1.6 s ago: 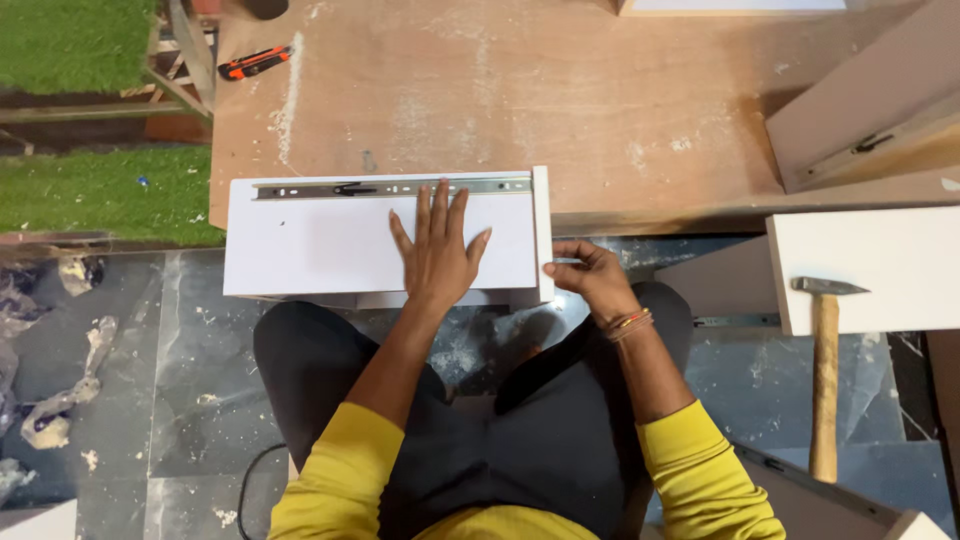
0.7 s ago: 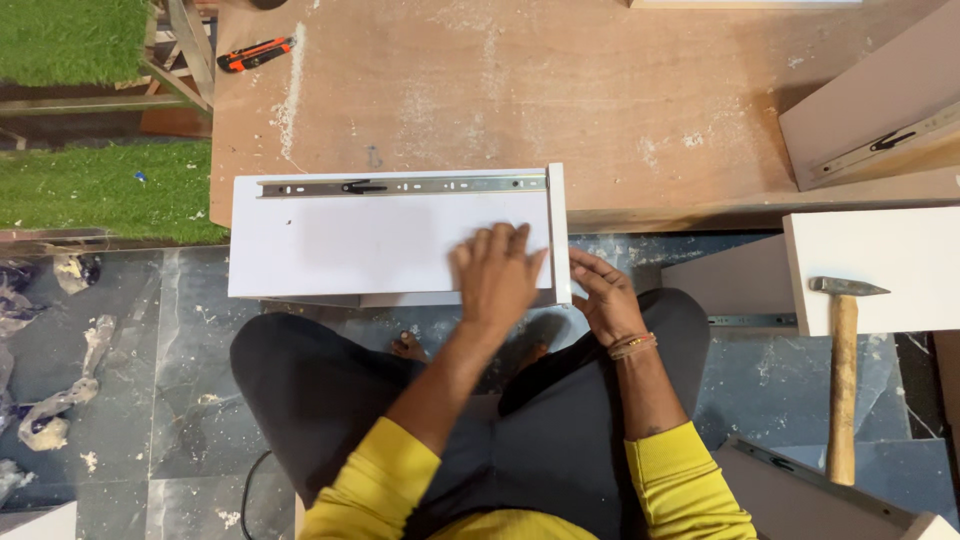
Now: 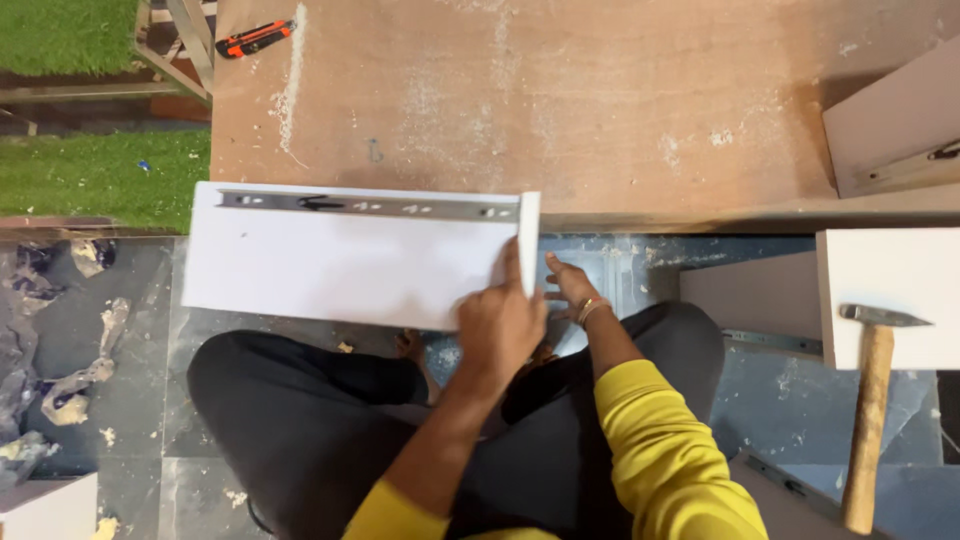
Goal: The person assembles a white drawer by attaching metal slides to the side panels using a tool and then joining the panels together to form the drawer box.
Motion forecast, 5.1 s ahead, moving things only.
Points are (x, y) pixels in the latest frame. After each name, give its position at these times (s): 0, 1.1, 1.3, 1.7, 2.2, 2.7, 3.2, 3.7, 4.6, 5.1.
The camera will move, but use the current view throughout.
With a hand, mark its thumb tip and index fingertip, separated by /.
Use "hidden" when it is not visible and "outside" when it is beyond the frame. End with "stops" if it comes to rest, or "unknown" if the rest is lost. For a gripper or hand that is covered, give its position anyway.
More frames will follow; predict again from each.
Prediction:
white drawer with metal slides: (363, 258) (393, 313) (429, 303) (481, 310) (457, 306) (502, 298) (455, 278) (435, 262) (591, 266) (597, 267)
left hand: (539, 292)/(507, 239) (204, 333)/(185, 287) (247, 313)/(235, 269) (303, 318)/(297, 283) (285, 307)/(279, 280) (330, 301)/(316, 276) (383, 284)/(373, 235) (217, 249)/(237, 189) (426, 241)/(420, 197) (426, 243)/(426, 221)
right hand: (549, 255)/(552, 265) (589, 257)/(585, 290) (637, 258)/(641, 285) (672, 274)/(678, 295) (643, 292)/(660, 302) (693, 284)/(703, 305) (443, 303)/(467, 286) (617, 280)/(605, 281) (745, 288)/(761, 284) (804, 454)/(853, 455)

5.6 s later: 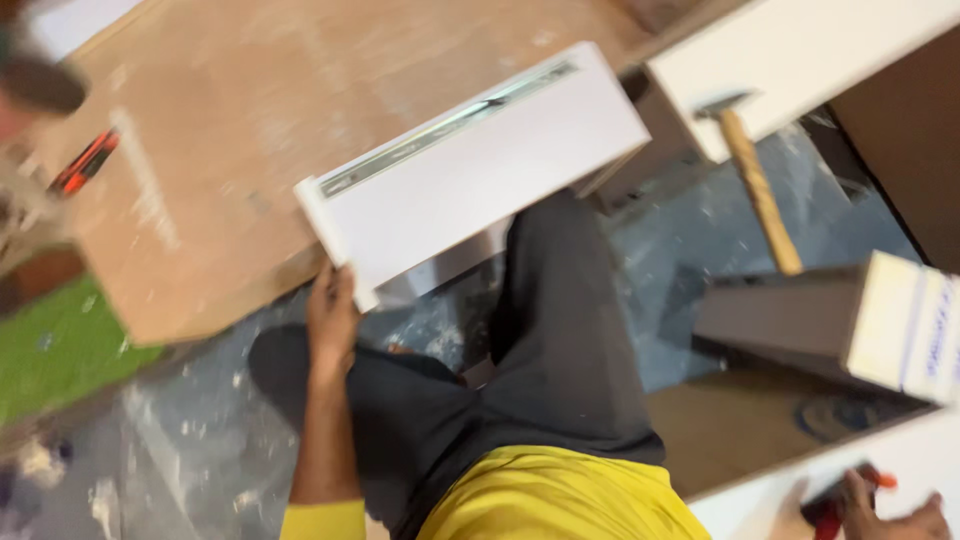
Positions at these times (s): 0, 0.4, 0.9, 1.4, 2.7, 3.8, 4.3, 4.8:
white drawer with metal slides: (473, 177) (436, 186) (500, 153) (500, 150) (467, 145) (460, 124) stops
black and orange hand plane: (843, 498) (834, 481) (824, 413) (532, 343) (396, 273) (415, 307) (416, 303) (397, 250)
left hand: (346, 272)/(340, 254) (383, 312)/(357, 294) (416, 271)/(360, 233) (430, 270)/(367, 228) (385, 281)/(357, 232) (394, 272)/(384, 253) (395, 267)/(388, 247) (375, 220)/(363, 201)
right hand: (846, 495)/(905, 506) (804, 474)/(878, 499) (835, 421)/(852, 386) (554, 337)/(516, 289) (388, 283)/(375, 217) (403, 316)/(386, 249) (405, 312)/(386, 248) (386, 262)/(367, 200)

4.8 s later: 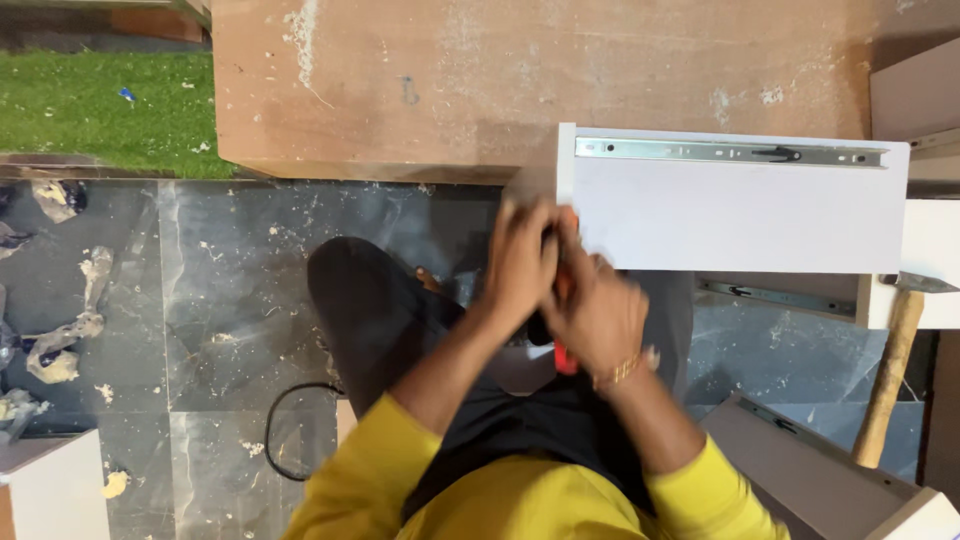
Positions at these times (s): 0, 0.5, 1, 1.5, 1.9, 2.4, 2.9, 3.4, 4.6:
black and orange hand plane: (564, 279) (566, 170) (565, 310) (565, 279) (568, 162) (567, 296) (565, 294) (560, 142) (570, 214)
left hand: (554, 234)/(559, 213) (559, 132)/(567, 109) (552, 260)/(560, 243) (555, 231)/(562, 211) (558, 129)/(567, 106) (556, 242)/(561, 226) (554, 240)/(561, 222) (552, 109)/(560, 86) (558, 180)/(563, 160)
right hand: (545, 284)/(569, 218) (542, 182)/(570, 112) (549, 302)/(567, 243) (549, 279)/(571, 214) (546, 177)/(571, 108) (549, 286)/(570, 223) (546, 288)/(568, 225) (540, 155)/(563, 88) (551, 237)/(573, 172)

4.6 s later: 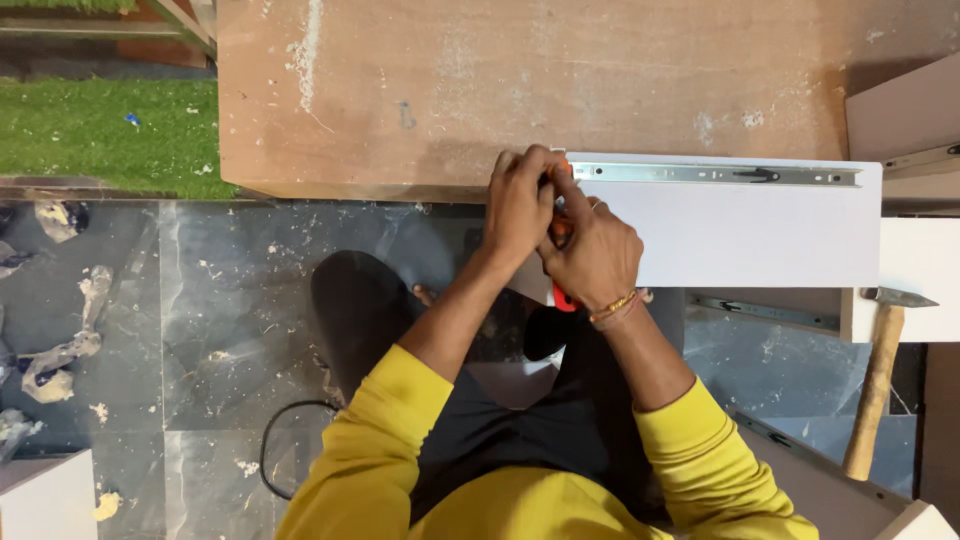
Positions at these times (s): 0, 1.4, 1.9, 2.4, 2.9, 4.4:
black and orange hand plane: (559, 225) (561, 322) (559, 179) (559, 147) (698, 293) (666, 382)
left hand: (547, 192)/(552, 173) (550, 274)/(557, 257) (552, 132)/(557, 108) (552, 103)/(560, 75) (571, 258)/(543, 201) (563, 283)/(535, 245)
right hand: (541, 248)/(561, 184) (544, 316)/(560, 257) (534, 182)/(558, 119) (536, 152)/(560, 87) (682, 296)/(735, 238) (651, 392)/(693, 331)

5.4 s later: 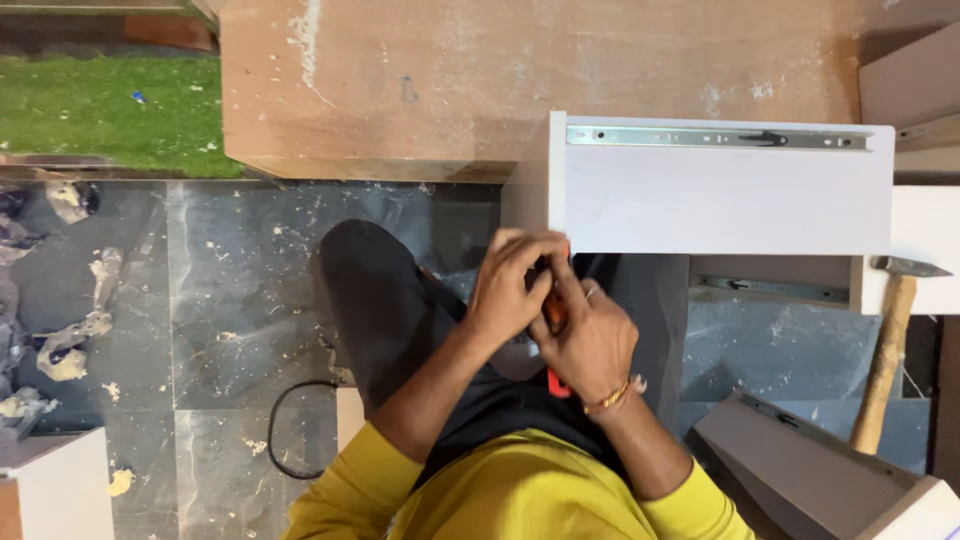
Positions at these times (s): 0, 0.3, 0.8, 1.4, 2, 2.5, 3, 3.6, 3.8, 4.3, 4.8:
black and orange hand plane: (555, 307) (558, 291) (561, 268) (562, 249) (570, 192) (567, 191) (564, 265) (566, 265) (562, 141) (563, 292) (559, 158)
left hand: (548, 272)/(562, 242) (549, 247)/(559, 231) (548, 228)/(562, 210) (550, 205)/(562, 186) (557, 155)/(570, 132) (552, 150)/(565, 128) (550, 213)/(562, 196) (553, 209)/(565, 192) (553, 108)/(564, 88) (550, 241)/(565, 220) (550, 114)/(562, 90)
right hand: (536, 313)/(556, 252) (536, 295)/(556, 234) (537, 279)/(558, 222) (541, 253)/(560, 192) (547, 204)/(568, 138) (542, 198)/(563, 133) (542, 252)/(561, 194) (547, 256)/(565, 193) (541, 151)/(562, 82) (542, 283)/(563, 219) (538, 161)/(561, 92)

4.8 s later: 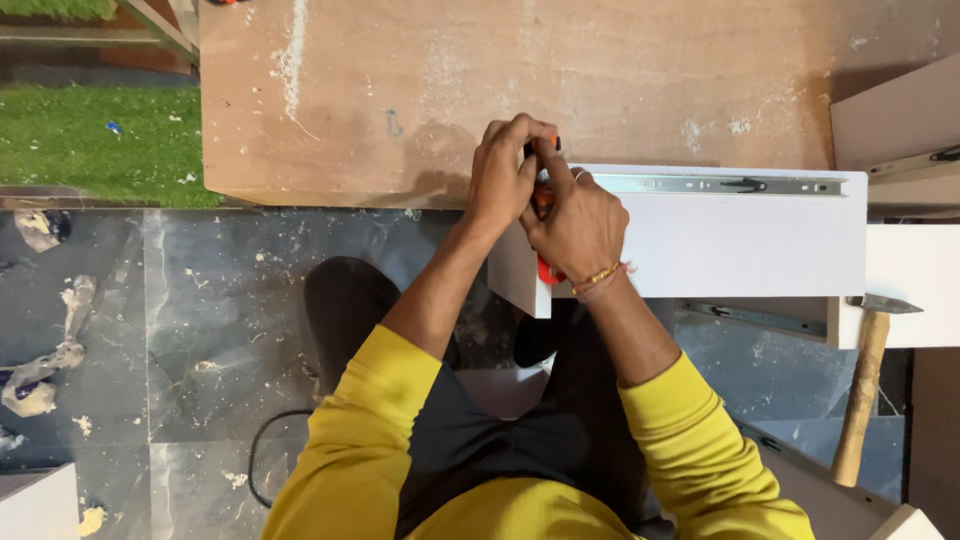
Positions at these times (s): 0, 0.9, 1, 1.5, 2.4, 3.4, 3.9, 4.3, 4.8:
black and orange hand plane: (543, 198) (664, 349) (663, 369) (654, 390) (599, 371) (539, 314) (548, 216) (545, 332) (541, 192)
left hand: (534, 153)/(545, 132) (554, 180)/(541, 171) (551, 168)/(541, 171) (545, 301)/(523, 255) (529, 352)/(529, 312) (526, 276)/(536, 241) (540, 175)/(540, 142) (532, 280)/(538, 249) (536, 154)/(538, 120)
right hand: (522, 202)/(544, 136) (646, 355)/(685, 297) (648, 375)/(687, 317) (638, 400)/(675, 343) (582, 386)/(613, 316) (524, 336)/(536, 256) (528, 239)/(537, 155) (528, 344)/(536, 261) (524, 215)/(534, 129)

